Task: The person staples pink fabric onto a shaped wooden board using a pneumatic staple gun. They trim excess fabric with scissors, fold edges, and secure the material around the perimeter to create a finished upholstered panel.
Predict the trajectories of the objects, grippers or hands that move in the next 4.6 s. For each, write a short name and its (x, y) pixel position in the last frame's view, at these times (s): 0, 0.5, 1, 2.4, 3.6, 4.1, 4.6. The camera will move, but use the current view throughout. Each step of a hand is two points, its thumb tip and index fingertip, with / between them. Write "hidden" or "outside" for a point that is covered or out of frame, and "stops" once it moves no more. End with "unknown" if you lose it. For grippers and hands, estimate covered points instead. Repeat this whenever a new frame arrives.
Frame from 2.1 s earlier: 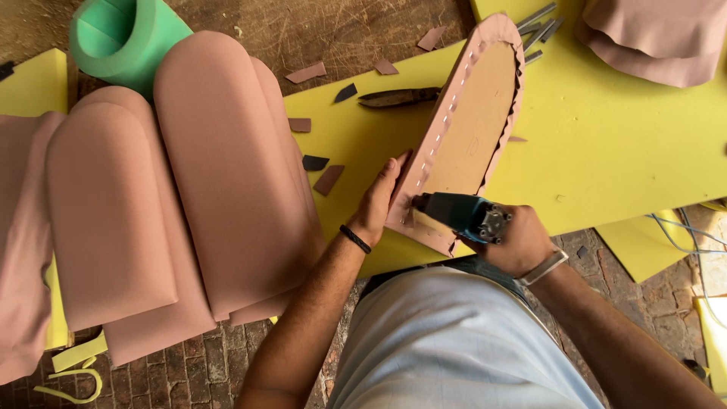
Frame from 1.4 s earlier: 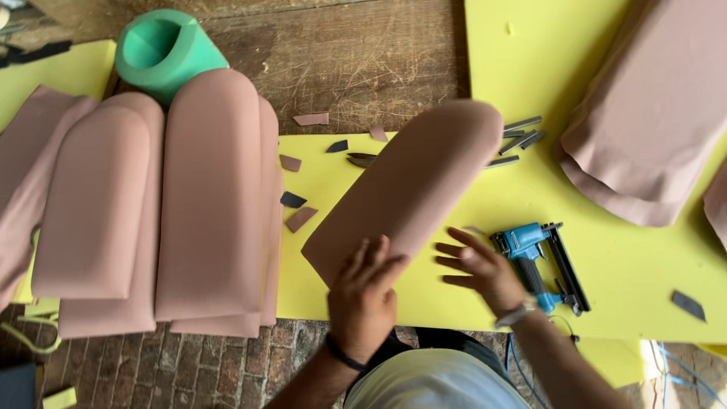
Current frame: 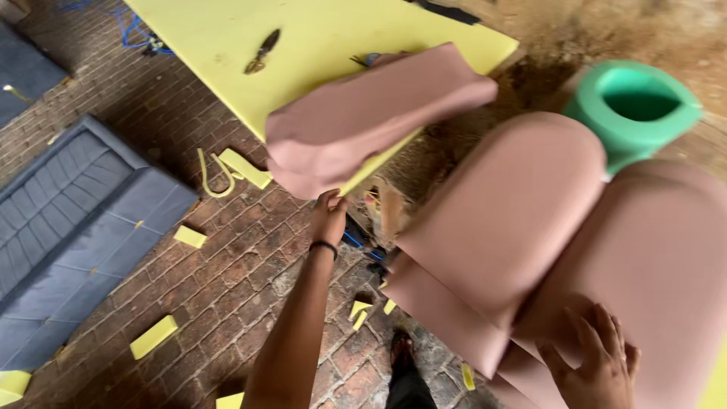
wooden board with loose pink fabric: (375, 114) (382, 121) (378, 147) outside outside outside outside
left hand: (346, 199)/(337, 191) (305, 141)/(290, 164) (320, 187)/(326, 187) outside outside outside outside
right hand: (537, 344)/(570, 308) (530, 337)/(559, 307) (421, 242)/(438, 212) outside outside outside outside

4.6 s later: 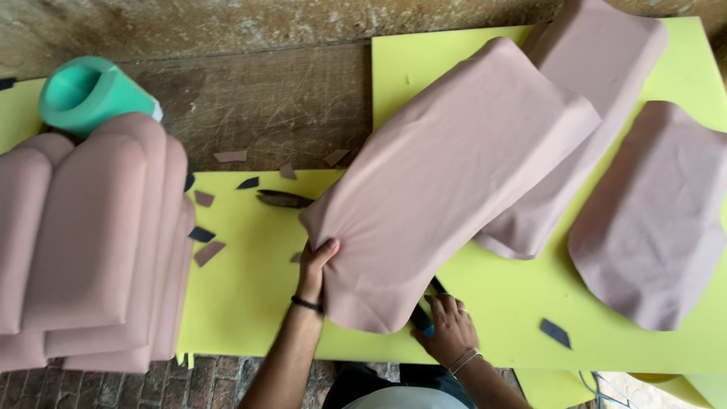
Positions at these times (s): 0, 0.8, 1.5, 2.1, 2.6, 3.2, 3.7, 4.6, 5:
blue pneumatic staple gun: (427, 312) (498, 325) (506, 319) stops
wooden board with loose pink fabric: (443, 187) (376, 300) (352, 286) (350, 287) (360, 298) (353, 293) (349, 302) (357, 295) (351, 295)
left hand: (335, 244)/(331, 227) (198, 352)/(223, 319) (243, 288)/(237, 283) (223, 285)/(214, 275) (218, 286)/(206, 291) (209, 306)/(205, 313) (198, 308)/(198, 311) (218, 289)/(208, 282) (210, 299)/(198, 297)
right hand: (416, 331)/(430, 291) (463, 317)/(472, 300) (471, 303)/(500, 292) (456, 305)/(480, 300) (473, 322)/(484, 313) (479, 306)/(488, 313) (485, 300)/(485, 303) (483, 292)/(488, 286) (474, 290)/(488, 294)

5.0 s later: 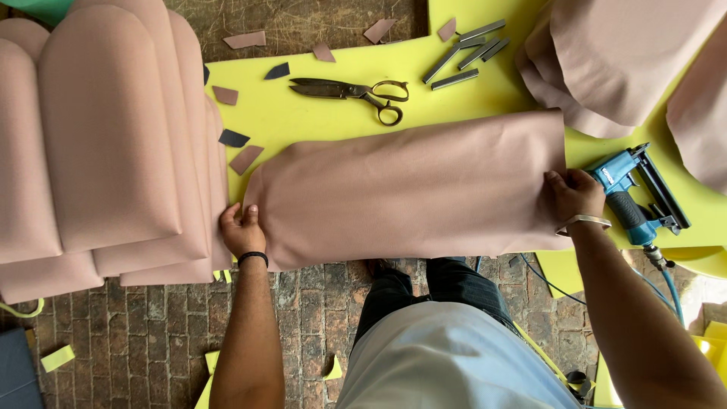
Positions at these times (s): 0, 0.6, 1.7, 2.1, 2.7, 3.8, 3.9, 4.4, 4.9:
wooden board with loose pink fabric: (409, 191) (417, 193) (405, 185) (405, 185) (409, 179) (405, 179) (407, 181) (464, 152) (521, 35)
left hand: (253, 206)/(239, 206) (260, 225)/(258, 230) (396, 204)/(387, 175) (309, 202)/(292, 180) (265, 199)/(246, 200) (314, 189)/(273, 172) (302, 187)/(255, 178) (282, 148)/(289, 160) (364, 18)/(390, 3)
right hand: (547, 175)/(559, 179) (553, 196)/(564, 195) (413, 209)/(410, 177) (488, 179)/(535, 141) (485, 176)/(534, 136) (485, 174)/(541, 138) (484, 172)/(551, 150) (645, 91)/(622, 101) outside

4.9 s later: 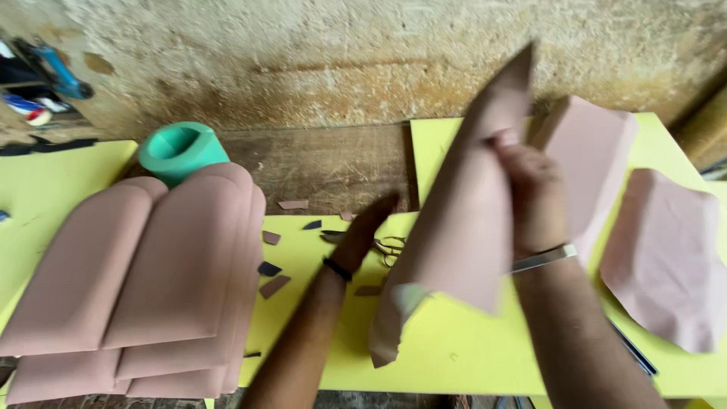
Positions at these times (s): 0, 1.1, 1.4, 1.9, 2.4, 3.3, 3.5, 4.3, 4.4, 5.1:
blue pneumatic staple gun: (630, 347) (630, 347) (630, 347) (593, 337) (597, 208) (439, 304) (424, 348) stops
wooden board with loose pink fabric: (454, 222) (323, 248) (361, 240) (371, 240) (373, 254) (351, 246) (350, 245) (340, 243) (342, 233) (357, 221)
left hand: (384, 209)/(397, 203) (360, 103)/(373, 92) (409, 125)/(417, 116) (411, 135)/(401, 94) (397, 149)/(390, 106) (385, 133)/(383, 98) (391, 128)/(390, 99) (328, 161)/(326, 123) (315, 185)/(312, 151) (293, 210)/(291, 171)
right hand: (510, 145)/(504, 164) (380, 97)/(370, 114) (435, 208)/(436, 216) (556, 345)/(578, 323) (505, 228)/(499, 206) (414, 316)/(418, 282) (383, 304)/(393, 255) (301, 300)/(320, 209) (301, 295)/(323, 209) (298, 255)/(312, 198)

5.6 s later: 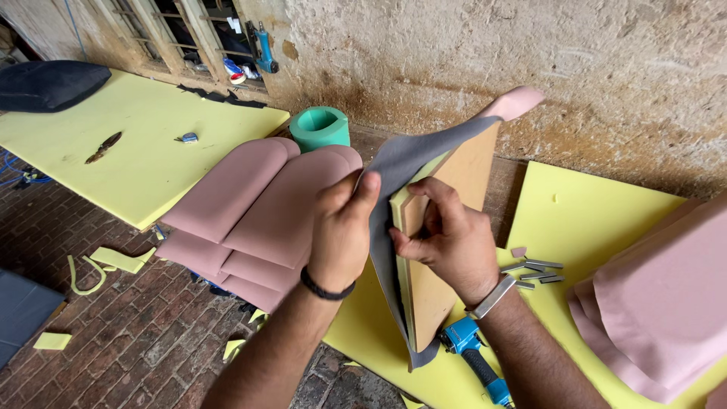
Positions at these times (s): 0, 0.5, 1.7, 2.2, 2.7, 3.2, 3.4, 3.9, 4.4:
blue pneumatic staple gun: (475, 358) (475, 358) (497, 366) (523, 358) (575, 387) stops
wooden board with loose pink fabric: (437, 222) (450, 189) (442, 225) (424, 249) (431, 324) (431, 325) (435, 327) (434, 323) (399, 326)
left hand: (372, 174)/(374, 201) (386, 177)/(376, 161) (415, 257)/(415, 261) (384, 290)/(388, 286) outside (373, 260)/(357, 246) (380, 228)/(360, 221) (371, 232)/(368, 228) (311, 236)/(304, 237)
right hand: (394, 235)/(421, 186) (424, 218)/(448, 191) (443, 323)/(466, 317) (514, 383)/(523, 357) (502, 366)/(514, 359) (499, 364)/(518, 357) (505, 373)/(526, 368) (517, 378)/(525, 381) outside/(578, 396)

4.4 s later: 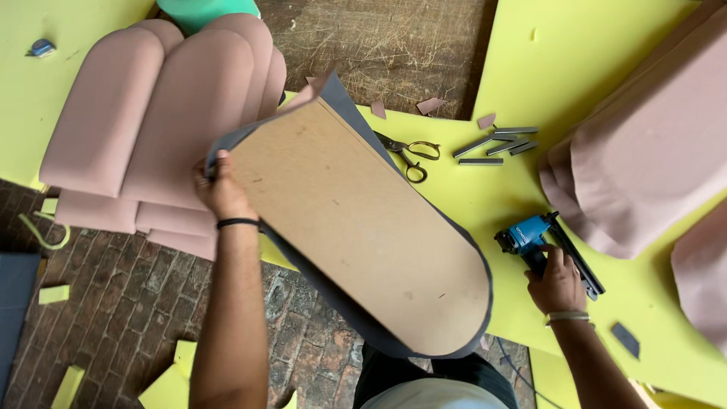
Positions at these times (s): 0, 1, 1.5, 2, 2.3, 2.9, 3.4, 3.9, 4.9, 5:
blue pneumatic staple gun: (545, 252) (488, 265) (474, 279) stops
large metal scissors: (400, 150) (400, 150) (407, 158) (402, 219) (368, 279) (342, 264) (332, 270) (329, 264) (477, 285) (490, 235)
wooden board with loose pink fabric: (358, 227) (446, 261) (428, 262) (441, 263) (444, 273) (458, 286) (460, 297) (459, 298) (449, 289) (448, 287)
left hand: (221, 152)/(215, 155) (307, 244)/(295, 238) (351, 218)/(344, 215) (350, 227)/(342, 224) (347, 229)/(342, 227) (347, 226)/(342, 225) (354, 234)/(351, 236) (352, 228)/(356, 231) (347, 228)/(337, 218) (333, 230)/(327, 228)
right hand: (529, 276)/(546, 250) (491, 297)/(497, 275) (433, 186)/(436, 164) (410, 262)/(416, 275) (382, 307)/(388, 334) (342, 292)/(337, 311) (316, 290)/(309, 306) (306, 278)/(300, 296) (445, 312)/(462, 334) (472, 269)/(496, 279)

